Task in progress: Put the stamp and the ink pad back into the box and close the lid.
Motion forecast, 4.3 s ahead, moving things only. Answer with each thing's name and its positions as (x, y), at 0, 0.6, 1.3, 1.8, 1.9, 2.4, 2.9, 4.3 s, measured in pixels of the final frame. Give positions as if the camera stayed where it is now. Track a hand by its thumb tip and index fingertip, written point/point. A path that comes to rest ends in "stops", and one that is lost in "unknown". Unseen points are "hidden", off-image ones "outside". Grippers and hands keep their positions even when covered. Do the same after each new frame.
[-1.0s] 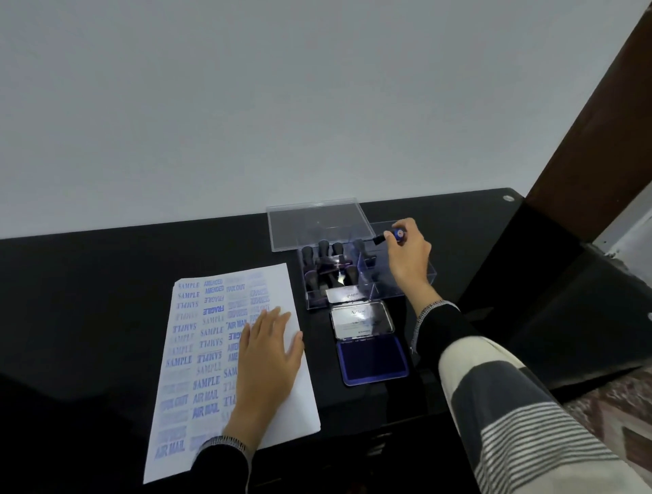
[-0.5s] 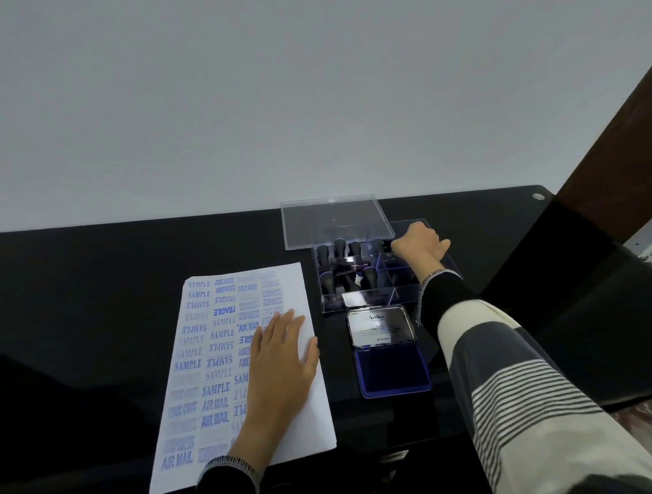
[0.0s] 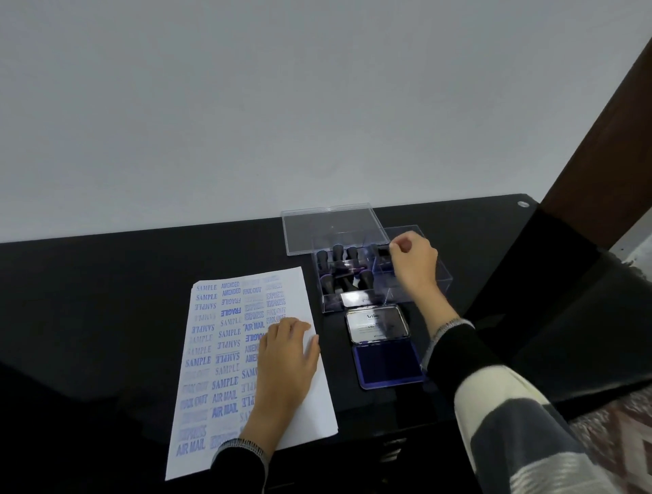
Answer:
Artline blue ink pad: (383, 347) (377, 349) (300, 321) (295, 340) (296, 339) (421, 263) (405, 270) (406, 280)
left hand: (313, 337)/(309, 329) (366, 402)/(349, 342) (261, 350)/(265, 329) (273, 346)/(263, 333) (275, 346)/(266, 331) (330, 336)/(304, 293) (342, 355)/(318, 298) (284, 264)/(290, 263)
right hand: (396, 244)/(390, 244) (410, 332)/(409, 327) (330, 324)/(321, 309) (318, 337)/(326, 313) (310, 345)/(325, 325) (439, 264)/(453, 253) (424, 260)/(424, 249) (383, 304)/(395, 275)

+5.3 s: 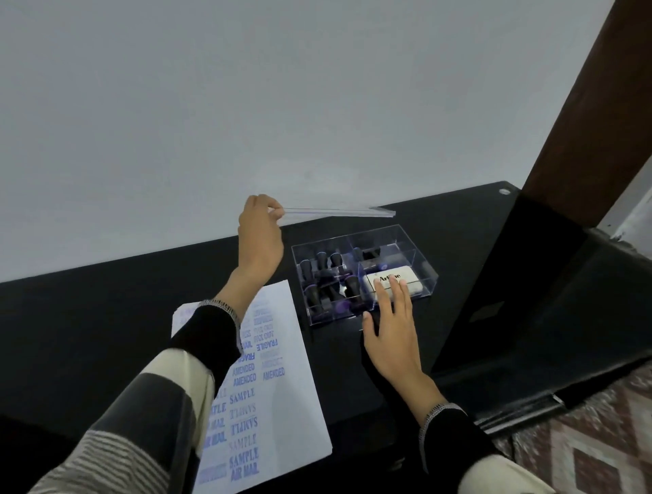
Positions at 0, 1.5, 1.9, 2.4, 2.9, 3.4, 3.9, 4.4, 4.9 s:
Artline blue ink pad: (393, 282) (393, 282) (391, 285) (368, 255) (357, 236) stops
clear plastic box lid: (332, 213) (358, 260) (362, 263) (340, 235) (327, 217) stops
clear plastic stamp box: (363, 276) (363, 276) (363, 278) (343, 248) (332, 229) stops
stack of stamped paper: (250, 382) (250, 382) (250, 382) (247, 377) (247, 373) (251, 372) (238, 333) (210, 265) (225, 297)
left hand: (263, 219)/(279, 211) (297, 314)/(291, 298) (235, 357)/(187, 351) (234, 353)/(170, 347) (232, 351)/(166, 351) (210, 337)/(166, 352) (174, 314)/(175, 312) (158, 319)/(159, 314) (179, 316)/(174, 311)
right hand: (367, 310)/(378, 279) (408, 279)/(427, 262) (337, 311)/(354, 281) (321, 269)/(329, 255) (313, 253)/(319, 233) (315, 295)/(323, 274) (281, 306)/(291, 300) (281, 295)/(277, 291) (284, 297)/(285, 297)

